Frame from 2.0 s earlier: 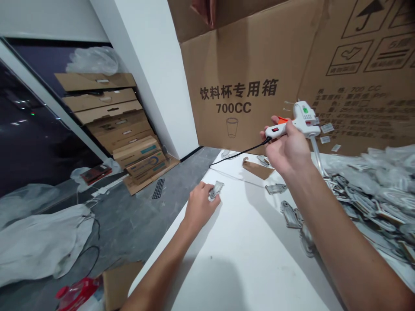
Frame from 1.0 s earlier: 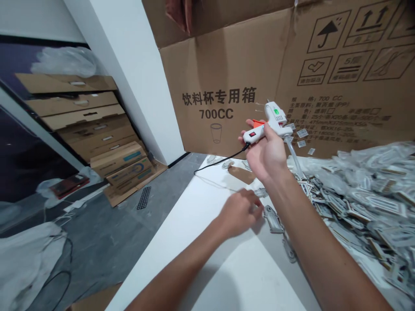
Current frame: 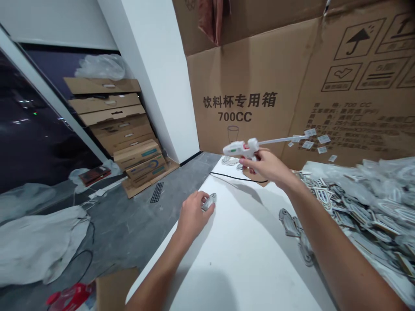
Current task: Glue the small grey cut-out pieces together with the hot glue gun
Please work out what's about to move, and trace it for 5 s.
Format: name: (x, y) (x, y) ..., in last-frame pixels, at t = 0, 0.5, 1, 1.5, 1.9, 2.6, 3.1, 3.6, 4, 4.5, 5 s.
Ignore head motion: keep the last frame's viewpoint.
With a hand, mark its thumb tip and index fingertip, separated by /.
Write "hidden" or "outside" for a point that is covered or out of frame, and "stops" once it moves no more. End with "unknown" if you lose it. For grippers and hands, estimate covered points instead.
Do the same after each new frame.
white hot glue gun: (244, 149) (231, 179) (226, 182) (226, 182) (226, 182) (225, 182) (224, 183) (225, 182) (226, 183) (227, 183) (234, 180)
right hand: (239, 161)/(244, 163) (234, 188)/(241, 191) (232, 191)/(239, 194) (233, 191)/(238, 195) (232, 191)/(237, 194) (230, 190)/(238, 194) (231, 190)/(236, 193) (232, 190)/(237, 194) (232, 191)/(237, 194) (234, 191)/(239, 196) (234, 187)/(243, 193)

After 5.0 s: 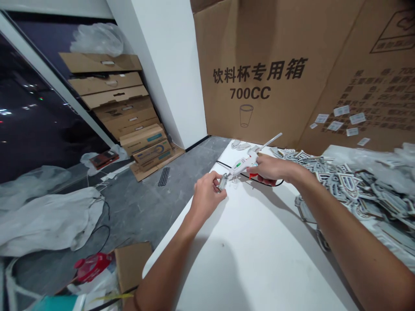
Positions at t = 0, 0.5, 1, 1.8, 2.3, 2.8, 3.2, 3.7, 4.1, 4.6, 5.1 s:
white hot glue gun: (246, 163) (268, 120) (258, 132) (233, 164) (232, 165) (231, 167) (230, 166) (230, 167) (233, 165) (241, 162) (274, 129)
left hand: (222, 192)/(223, 182) (227, 188)/(218, 178) (217, 190)/(217, 172) (221, 189)/(216, 180) (222, 189)/(216, 180) (222, 189)/(216, 180) (222, 188)/(217, 180) (222, 189)/(216, 179) (222, 188)/(216, 179) (222, 189)/(220, 179) (221, 187)/(224, 178)
right hand: (246, 170)/(255, 177) (261, 130)/(262, 135) (253, 143)/(257, 147) (240, 171)/(246, 174) (238, 172)/(247, 175) (239, 174)/(240, 175) (238, 175)/(239, 175) (239, 174)/(242, 175) (241, 173)/(248, 177) (242, 169)/(249, 174) (263, 133)/(267, 136)

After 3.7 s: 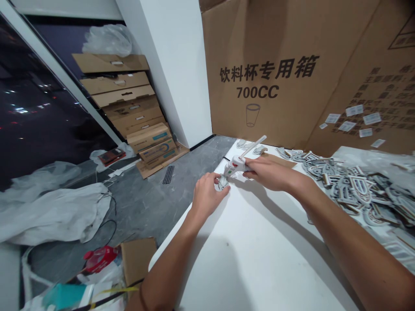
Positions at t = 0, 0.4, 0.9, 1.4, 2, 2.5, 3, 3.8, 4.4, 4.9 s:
white hot glue gun: (236, 166) (238, 164) (247, 161) (282, 128) (341, 97) (352, 87) (318, 81) (263, 141) (240, 166) (240, 166)
small grey cut-out piece: (222, 182) (222, 182) (224, 181) (228, 180) (243, 170) (254, 153) (261, 152) hidden hidden hidden
small grey cut-out piece: (310, 220) (310, 220) (310, 220) (310, 220) (310, 220) (310, 220) (298, 214) (222, 182) stops
left hand: (227, 187)/(222, 178) (227, 187)/(221, 178) (227, 188)/(225, 178) (226, 186)/(229, 177) (238, 176)/(237, 172) (252, 158)/(247, 150) (311, 226)/(315, 204) (225, 186)/(230, 182) stops
right hand: (244, 173)/(248, 175) (247, 172)/(253, 176) (248, 168)/(255, 173) (270, 132)/(275, 135) (316, 107)/(320, 99) (331, 94)/(331, 89) (304, 91)/(299, 99) unknown

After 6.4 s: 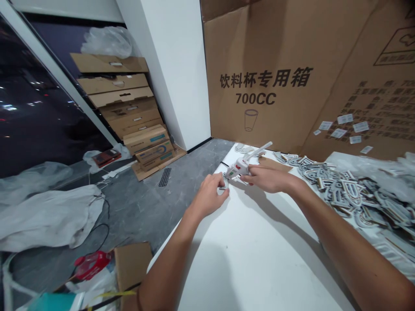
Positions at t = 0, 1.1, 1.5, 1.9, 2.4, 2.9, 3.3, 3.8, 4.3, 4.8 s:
white hot glue gun: (239, 168) (247, 163) (248, 163) (250, 162) (254, 164) (268, 152) (283, 126) (270, 136) (253, 152) (240, 170)
small grey cut-out piece: (223, 186) (225, 182) (226, 182) (226, 181) (229, 181) (231, 180) (228, 179) (234, 185) (223, 182) (221, 182)
left hand: (226, 190)/(224, 189) (226, 191)/(222, 175) (226, 191)/(222, 175) (227, 191)/(226, 174) (227, 191)/(233, 176) (228, 190)/(233, 177) (232, 190)/(228, 173) (229, 192)/(234, 172) (225, 188)/(221, 184) (224, 187)/(220, 181)
right hand: (241, 176)/(250, 182) (247, 172)/(254, 177) (249, 172)/(256, 176) (249, 171)/(259, 177) (253, 171)/(262, 173) (262, 153)/(271, 160) (275, 132)/(277, 137) (262, 144)/(266, 146) (249, 161)/(260, 171) (244, 180)/(249, 182)

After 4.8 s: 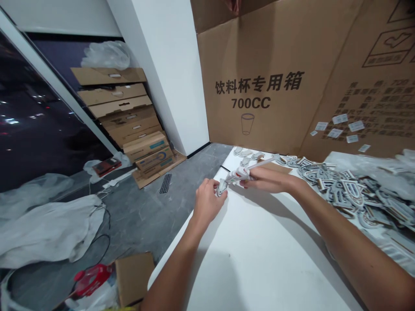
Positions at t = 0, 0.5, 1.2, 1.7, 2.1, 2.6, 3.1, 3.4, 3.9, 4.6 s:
white hot glue gun: (240, 175) (239, 175) (239, 173) (239, 173) (240, 172) (246, 167) (274, 140) (318, 115) (342, 106) (331, 105)
small grey cut-out piece: (221, 187) (221, 189) (221, 189) (221, 188) (221, 187) (222, 185) (224, 184) (226, 184) (236, 163) (250, 159)
left hand: (224, 192)/(221, 187) (224, 192)/(221, 187) (225, 192)/(220, 187) (224, 192)/(221, 188) (225, 192)/(220, 189) (224, 192)/(222, 187) (224, 192)/(222, 187) (226, 190)/(223, 188) (235, 168)/(232, 168) (310, 219)/(319, 217)
right hand: (245, 185)/(249, 187) (242, 185)/(249, 188) (237, 183)/(255, 187) (237, 182)/(257, 185) (239, 180)/(252, 190) (243, 176)/(249, 180) (267, 138)/(269, 148) (310, 109)/(301, 115) (332, 94)/(313, 105) (323, 93)/(311, 110)

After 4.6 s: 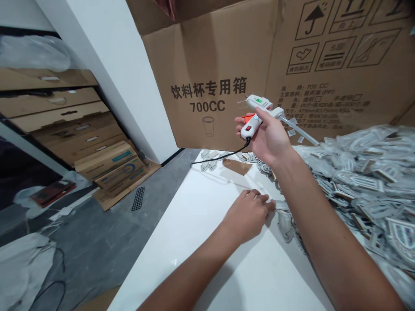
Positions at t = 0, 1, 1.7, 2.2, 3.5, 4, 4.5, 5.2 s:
white hot glue gun: (261, 111) (201, 173) (198, 182) (197, 182) (204, 176) (217, 162) (226, 140) (209, 153)
small grey cut-out piece: (279, 206) (187, 197) (185, 198) (185, 199) (186, 199) (185, 196) (185, 199) (189, 198)
left hand: (266, 213)/(273, 208) (189, 204)/(189, 204) (189, 205)/(188, 203) (190, 205)/(188, 203) (189, 204)/(187, 198) (189, 204)/(188, 199) (185, 202)/(190, 190) (187, 205)/(186, 196)
right hand: (253, 101)/(248, 115) (199, 182)/(215, 188) (207, 192)/(212, 191) (203, 191)/(214, 191) (202, 186)/(210, 186) (209, 165)/(216, 168) (219, 141)/(221, 147) (207, 160)/(210, 164)

